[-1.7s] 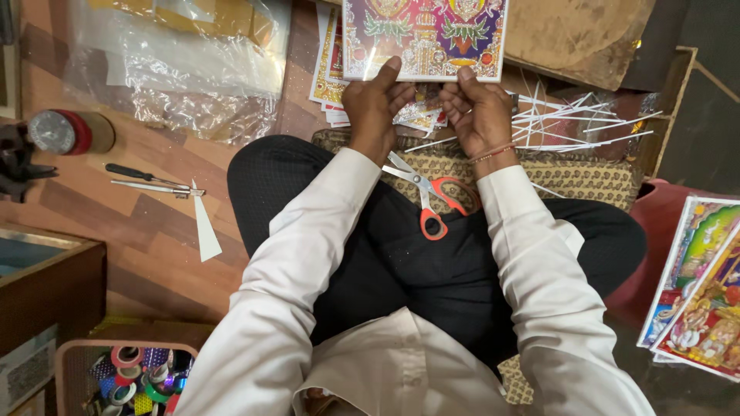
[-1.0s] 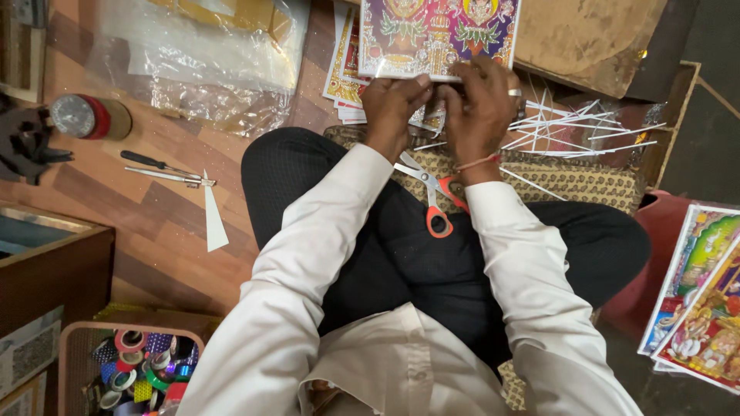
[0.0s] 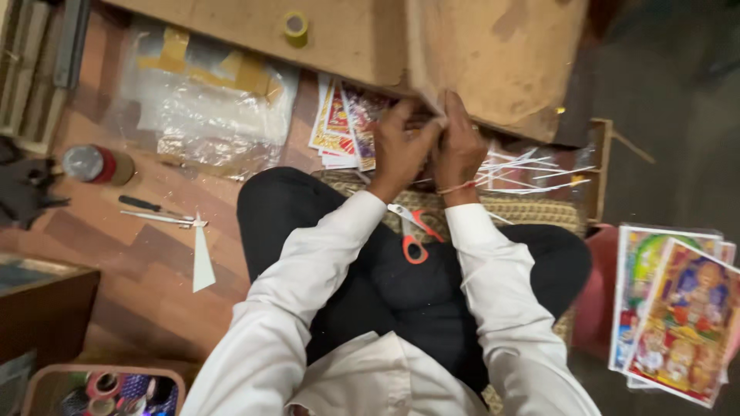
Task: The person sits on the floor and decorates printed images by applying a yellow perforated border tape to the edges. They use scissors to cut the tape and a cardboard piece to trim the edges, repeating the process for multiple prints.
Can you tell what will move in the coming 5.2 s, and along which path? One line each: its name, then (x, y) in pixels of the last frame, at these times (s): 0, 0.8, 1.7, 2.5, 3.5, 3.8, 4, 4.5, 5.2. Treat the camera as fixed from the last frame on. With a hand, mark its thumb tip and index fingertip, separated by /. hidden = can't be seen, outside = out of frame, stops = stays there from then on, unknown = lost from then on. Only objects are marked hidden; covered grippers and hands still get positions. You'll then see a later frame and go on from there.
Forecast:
board-mounted colorful deity print: (421, 52) (339, 280) (350, 309) (269, 321) (284, 333) (283, 341) (286, 336) (307, 366) (310, 375)
orange-handled scissors: (410, 225) (410, 225) (410, 225) (416, 217) (452, 300) (452, 298) (456, 300) (435, 306) (439, 303)
left hand: (436, 119)/(427, 103) (379, 263)/(336, 192) (311, 353)/(303, 319) (146, 315)/(124, 280) (177, 342)/(162, 320) (177, 346)/(170, 324) (182, 334)/(177, 311) (215, 370)/(209, 347) (223, 375)/(215, 344)
right hand: (443, 118)/(451, 84) (468, 310)/(464, 260) (492, 272)/(490, 259) (424, 256)/(424, 215) (476, 384)/(479, 319) (468, 356)/(473, 314) (469, 357)/(477, 321) (443, 394)/(459, 330) (445, 406)/(460, 325)

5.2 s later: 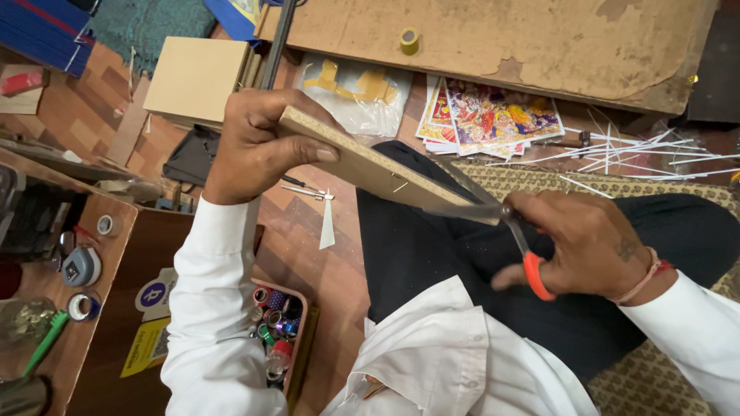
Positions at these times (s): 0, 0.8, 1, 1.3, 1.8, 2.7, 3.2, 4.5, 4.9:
board-mounted colorful deity print: (382, 173) (394, 182) (386, 181) (393, 181) (393, 193) (395, 199) (393, 202) (407, 216) (405, 204)
orange-handled scissors: (506, 215) (500, 215) (510, 209) (515, 210) (489, 222) (479, 211) (473, 215) (459, 208) (533, 211)
left hand: (334, 152)/(332, 133) (344, 165)/(347, 147) (335, 169)/(343, 147) (342, 165)/(350, 145) (350, 177)/(358, 155) (360, 197)/(374, 174) (354, 199)/(373, 174) (394, 222)/(406, 198) (371, 200)/(387, 175)
right hand: (499, 279)/(511, 202) (489, 258)/(505, 217) (499, 274)/(511, 206) (507, 291)/(514, 201) (490, 298)/(495, 216) (472, 290)/(485, 196) (458, 272)/(473, 210) (442, 268)/(464, 196) (491, 247)/(505, 179)

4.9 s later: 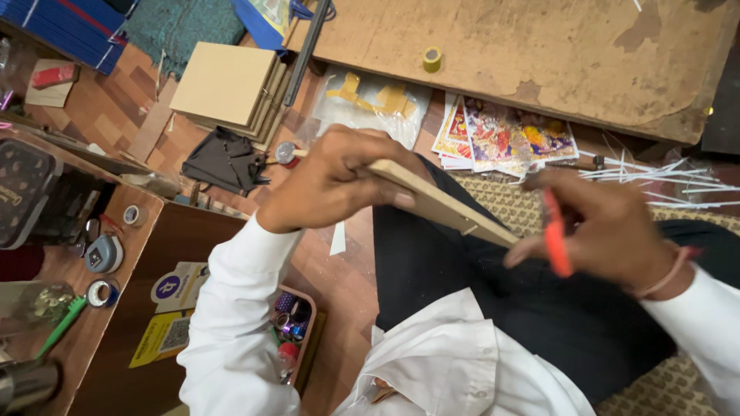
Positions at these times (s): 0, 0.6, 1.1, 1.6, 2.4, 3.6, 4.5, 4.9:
board-mounted colorful deity print: (439, 206) (417, 127) (434, 104) (516, 63) (530, 59) stops
orange-handled scissors: (553, 225) (514, 209) (506, 220) stops
yellow dotted tape roll: (431, 59) (431, 59) (431, 59) hidden hidden (459, 53) (512, 141) (465, 127)
left hand: (406, 200)/(423, 178) (337, 104)/(334, 82) (369, 94)/(364, 72) (465, 135)/(477, 124) (494, 117)/(493, 121) (455, 67)/(457, 52) (521, 155)/(507, 155) (482, 133)/(464, 135)
right hand: (513, 255)/(529, 191) (523, 240)/(525, 208) (529, 196)/(512, 179) (576, 123)/(560, 116) (534, 118)/(529, 122) (548, 122)/(548, 124) (527, 144)/(530, 145) (590, 132)/(595, 137)

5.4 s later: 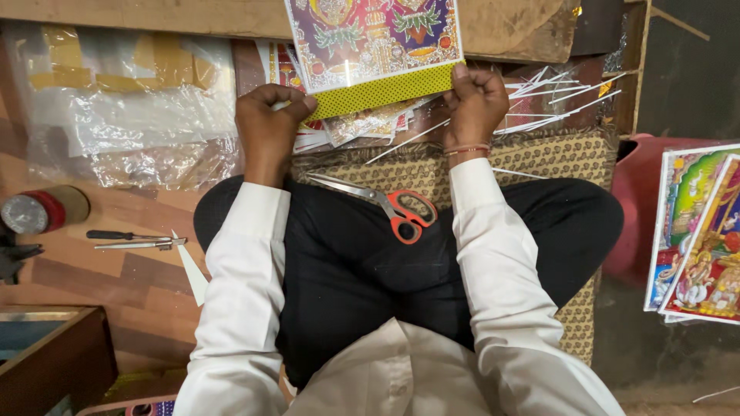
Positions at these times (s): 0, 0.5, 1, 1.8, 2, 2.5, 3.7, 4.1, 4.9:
right hand: (461, 66)/(467, 76) (461, 63)/(466, 75) (460, 62)/(467, 69) (458, 61)/(462, 60) (458, 61)/(462, 58) (460, 62)/(464, 59) (410, 105)/(439, 65) (445, 61)/(453, 48) (455, 65)/(439, 41)

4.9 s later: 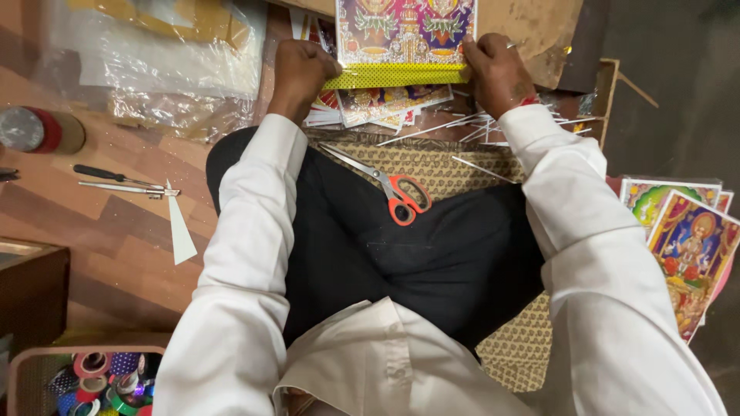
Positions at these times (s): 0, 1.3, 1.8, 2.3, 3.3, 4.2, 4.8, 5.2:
board-mounted colorful deity print: (406, 25) (406, 25) (406, 25) (406, 25) (481, 18) (465, 122) (454, 141) (453, 154)
orange-handled scissors: (388, 187) (368, 146) (366, 141) (366, 141) (380, 181) stops
yellow dotted tape roll: (328, 77) (347, 78) (347, 78) (342, 79) outside outside stops
left hand: (335, 67)/(334, 67) (344, 66)/(340, 73) (344, 66)/(342, 71) (336, 59)/(335, 64) outside (390, 101)/(378, 67) (389, 98)/(381, 84) (444, 149)/(440, 112)
right hand: (471, 65)/(463, 40) (361, 156)/(350, 155) (358, 154)/(349, 146) (352, 167)/(350, 147) (448, 52)/(447, 50) (549, 119)/(561, 99) (546, 112)/(547, 126) (518, 133)/(517, 137)

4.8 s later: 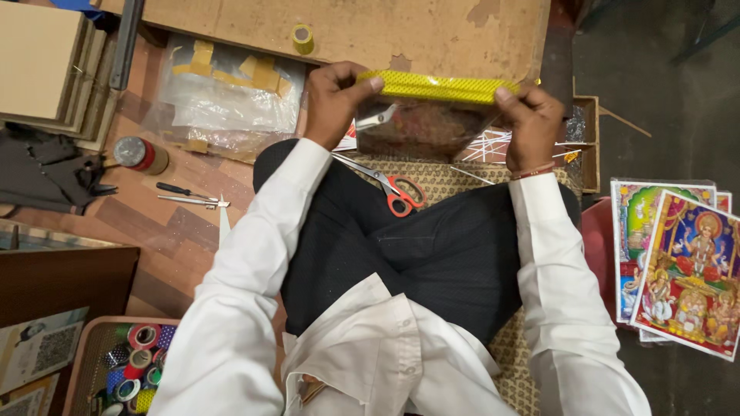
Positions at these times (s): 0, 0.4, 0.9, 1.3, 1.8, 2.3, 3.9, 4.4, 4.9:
board-mounted colorful deity print: (430, 116) (432, 128) (431, 127) (432, 126) (413, 127) (406, 129) (412, 128) (409, 124) (408, 121)
left hand: (380, 84)/(375, 77) (423, 122)/(417, 95) (432, 109)/(420, 108) (432, 107)/(417, 99) (428, 97)/(420, 82) (365, 98)/(358, 105) (361, 100)/(353, 102) unknown
right hand: (499, 95)/(502, 106) (483, 115)/(484, 120) (482, 116)/(485, 123) (488, 107)/(489, 110) (442, 133)/(430, 113) (438, 124)/(429, 114) (477, 132)/(462, 120) (401, 195)/(404, 188) (598, 211)/(595, 219)

